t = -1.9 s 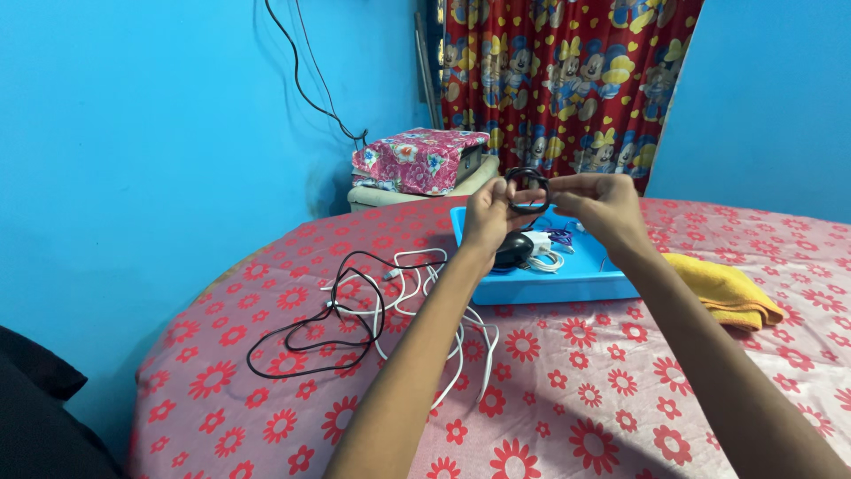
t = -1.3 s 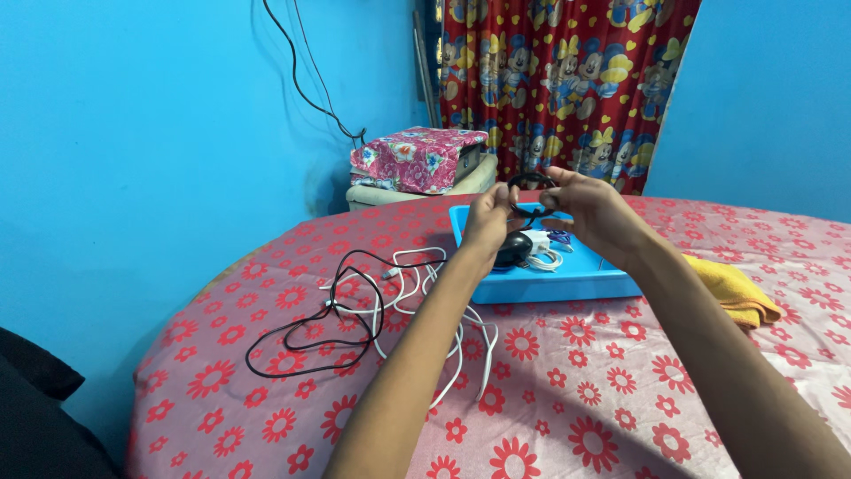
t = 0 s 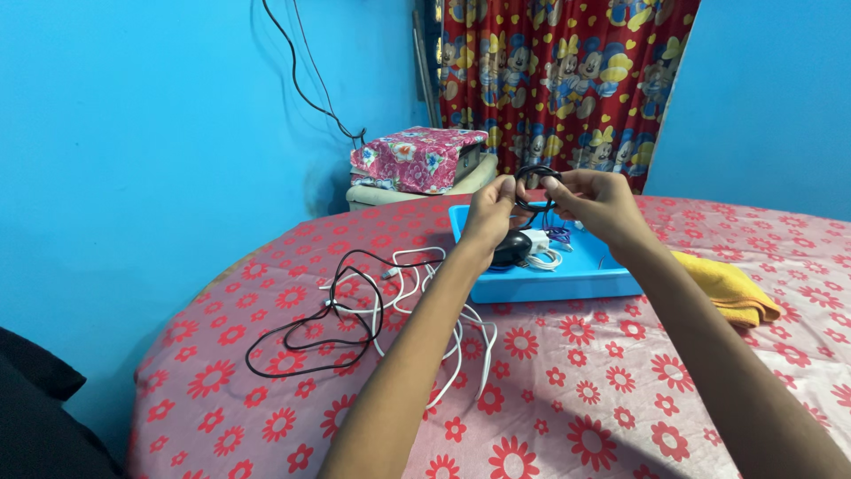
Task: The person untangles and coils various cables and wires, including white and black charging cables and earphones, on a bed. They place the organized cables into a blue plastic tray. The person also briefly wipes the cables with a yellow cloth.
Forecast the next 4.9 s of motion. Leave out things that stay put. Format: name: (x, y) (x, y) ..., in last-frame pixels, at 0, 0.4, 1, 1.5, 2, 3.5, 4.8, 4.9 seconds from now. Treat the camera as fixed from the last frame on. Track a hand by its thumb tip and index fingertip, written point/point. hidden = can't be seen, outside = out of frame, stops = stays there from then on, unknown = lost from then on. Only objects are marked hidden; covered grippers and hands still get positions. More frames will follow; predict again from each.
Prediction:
left hand: (511, 178)/(524, 197) (515, 177)/(524, 195) (531, 206)/(541, 207) (520, 202)/(526, 196) (509, 188)/(528, 191) (508, 184)/(514, 186) (505, 178)/(518, 195) (500, 182)/(509, 199)
right hand: (548, 184)/(547, 187) (558, 177)/(557, 179) (563, 168)/(561, 169) (555, 175)/(551, 181) (553, 179)/(555, 180) (556, 173)/(554, 173) (561, 175)/(559, 178) (565, 177)/(566, 179)

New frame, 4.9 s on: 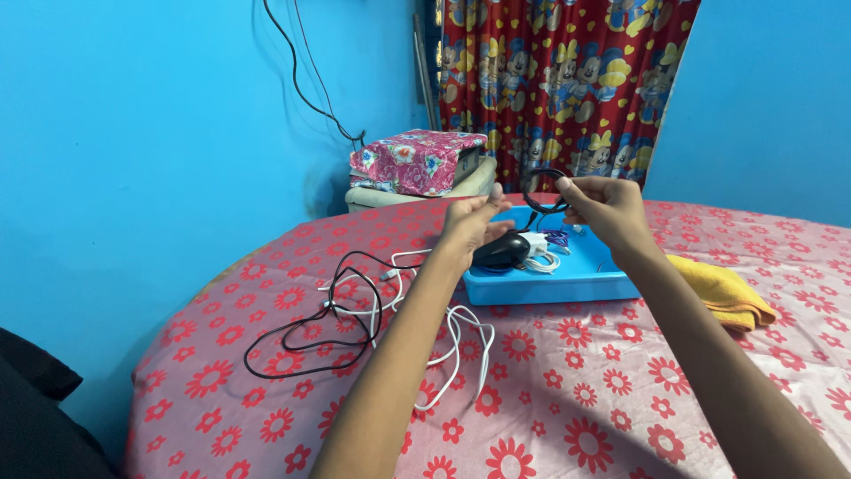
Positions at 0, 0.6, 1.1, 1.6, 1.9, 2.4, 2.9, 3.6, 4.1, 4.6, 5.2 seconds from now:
coiled black cable: (547, 190) (592, 231) (582, 256) (571, 252) stops
long black cable: (323, 318) (323, 318) (323, 318) (323, 318) (323, 318) (323, 318) (323, 318) (352, 255) (335, 213) (335, 216) (359, 219)
left hand: (498, 186)/(507, 204) (492, 228)/(488, 217) (508, 268)/(501, 241) (505, 272)/(498, 244) (506, 271)/(499, 246) (481, 240)/(475, 231) (364, 245)/(340, 257) (367, 255)/(356, 267) (328, 213)/(330, 209) (327, 208)/(318, 212) (352, 235)/(349, 212)
right hand: (563, 182)/(564, 184) (612, 231)/(614, 234) (603, 242)/(620, 245) (592, 262)/(590, 257) (593, 252)/(595, 248) (551, 216)/(547, 215) (412, 252)/(406, 240) (407, 175)/(413, 183) (448, 159)/(452, 147) (457, 163)/(462, 153) (462, 147)/(473, 144)

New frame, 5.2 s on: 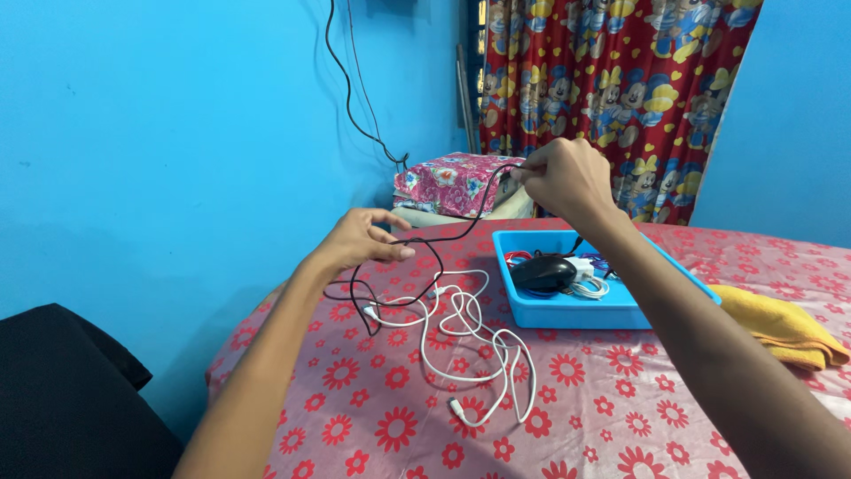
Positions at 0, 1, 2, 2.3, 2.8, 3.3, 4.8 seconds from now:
long black cable: (423, 241) (415, 248) (522, 247) (467, 312) (453, 317) (417, 334) (613, 332)
yellow cloth: (779, 325) (779, 325) (779, 325) (779, 325) (779, 325) (779, 325) (764, 336)
left hand: (409, 255)/(405, 232) (356, 207)/(356, 215) (296, 152)/(303, 163) (316, 165)/(322, 177) (297, 188)/(299, 201) (256, 211)/(259, 224) (483, 212)/(476, 217)
right hand: (517, 175)/(527, 172) (532, 194)/(538, 188) outside (750, 198)/(749, 183) (493, 287)/(486, 277) (432, 331)/(415, 331) (761, 333)/(753, 306)

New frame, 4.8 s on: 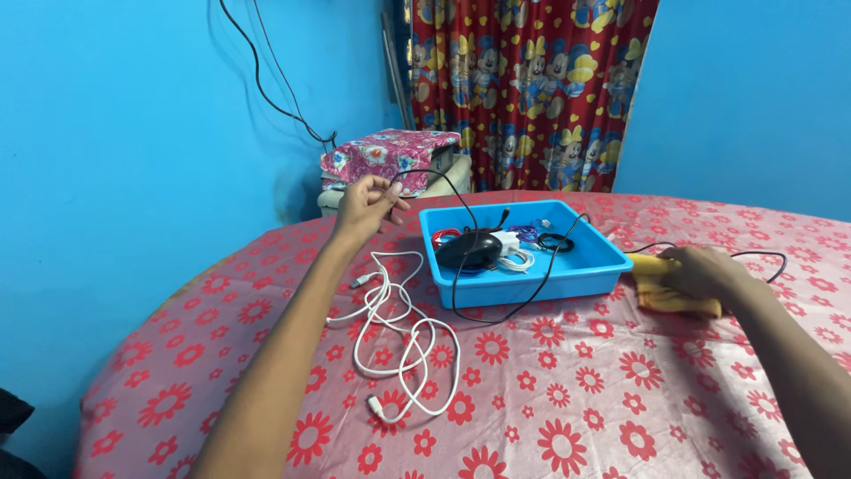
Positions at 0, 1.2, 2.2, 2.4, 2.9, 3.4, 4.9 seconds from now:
long black cable: (532, 297) (513, 318) (510, 321) (508, 321) (463, 150) (448, 155) (448, 176)
yellow cloth: (672, 285) (449, 173) (443, 191) (451, 191) (570, 151) (590, 138) (489, 170)
left hand: (399, 184)/(394, 189) (441, 209)/(447, 202) (431, 203)/(428, 196) (435, 196)/(440, 189) (351, 160)/(350, 155) (283, 189)/(286, 182) (431, 184)/(444, 178)
right hand: (668, 282)/(662, 259) (459, 177)/(467, 145) (467, 198)/(449, 160) (475, 202)/(452, 165) (587, 160)/(579, 130) (611, 149)/(600, 122) (517, 180)/(495, 142)

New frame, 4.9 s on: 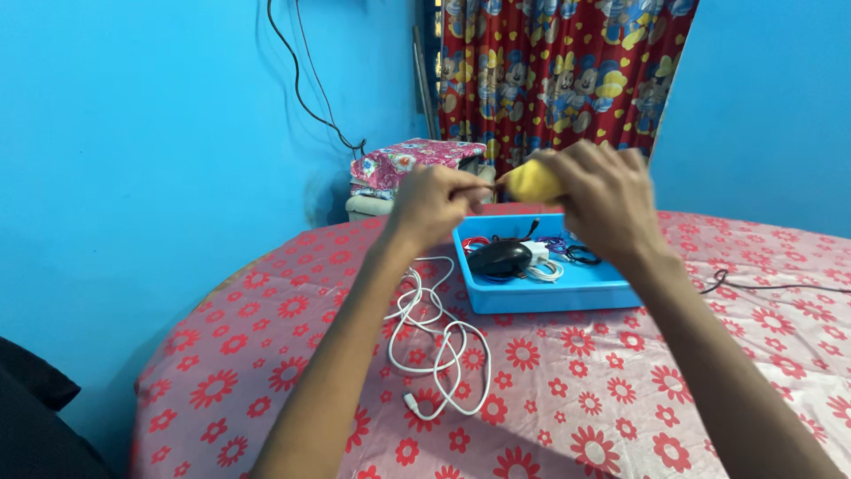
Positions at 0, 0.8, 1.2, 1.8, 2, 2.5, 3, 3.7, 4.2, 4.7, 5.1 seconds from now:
long black cable: (493, 186) (471, 159) (484, 182) (472, 168) (466, 177) (356, 289) (330, 294) (319, 283) (338, 299) (528, 299) (541, 243)
yellow cloth: (535, 182) (570, 162) (573, 170) (593, 160) (621, 164) (538, 177) (595, 165) (712, 255) (776, 285) stops
left hand: (477, 193)/(489, 188) (410, 162)/(412, 157) (436, 201)/(418, 139) (389, 168)/(398, 174) (346, 192)/(349, 200) (503, 207)/(518, 177) (434, 182)/(453, 172) (425, 171)/(431, 173) (464, 172)/(465, 185) (456, 140)/(450, 133) (468, 131)/(503, 174)
right hand: (559, 192)/(540, 156) (598, 176)/(583, 135) (594, 185)/(582, 149) (608, 180)/(607, 140) (619, 183)/(628, 146) (547, 205)/(534, 167) (613, 181)/(609, 147) (709, 252)/(725, 208) (545, 151)/(529, 196) (531, 133)/(520, 142) (571, 83)/(558, 77)

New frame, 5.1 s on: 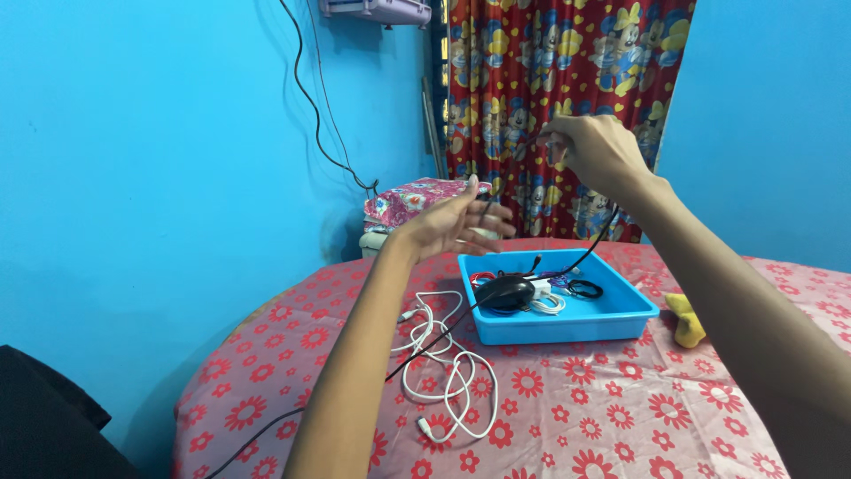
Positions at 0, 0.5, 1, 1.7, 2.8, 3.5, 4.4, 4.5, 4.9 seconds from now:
long black cable: (539, 277) (592, 288) (584, 311) (537, 243) (581, 285) (521, 147) (492, 197) (496, 196) (522, 171)
left hand: (471, 178)/(503, 214) (494, 148)/(512, 147) (496, 153)/(506, 140) (499, 151)/(511, 142) (484, 127)/(500, 141) (502, 146)/(518, 139) (491, 139)/(500, 140) (491, 146)/(499, 160) (514, 148)/(539, 152)
right hand: (560, 137)/(548, 131) (557, 173)/(549, 167) (499, 208)/(519, 220) (593, 78)/(585, 116) (491, 199)/(505, 217) (573, 55)/(588, 55) (502, 206)/(513, 210) (514, 198)/(527, 194) (555, 74)/(589, 52)

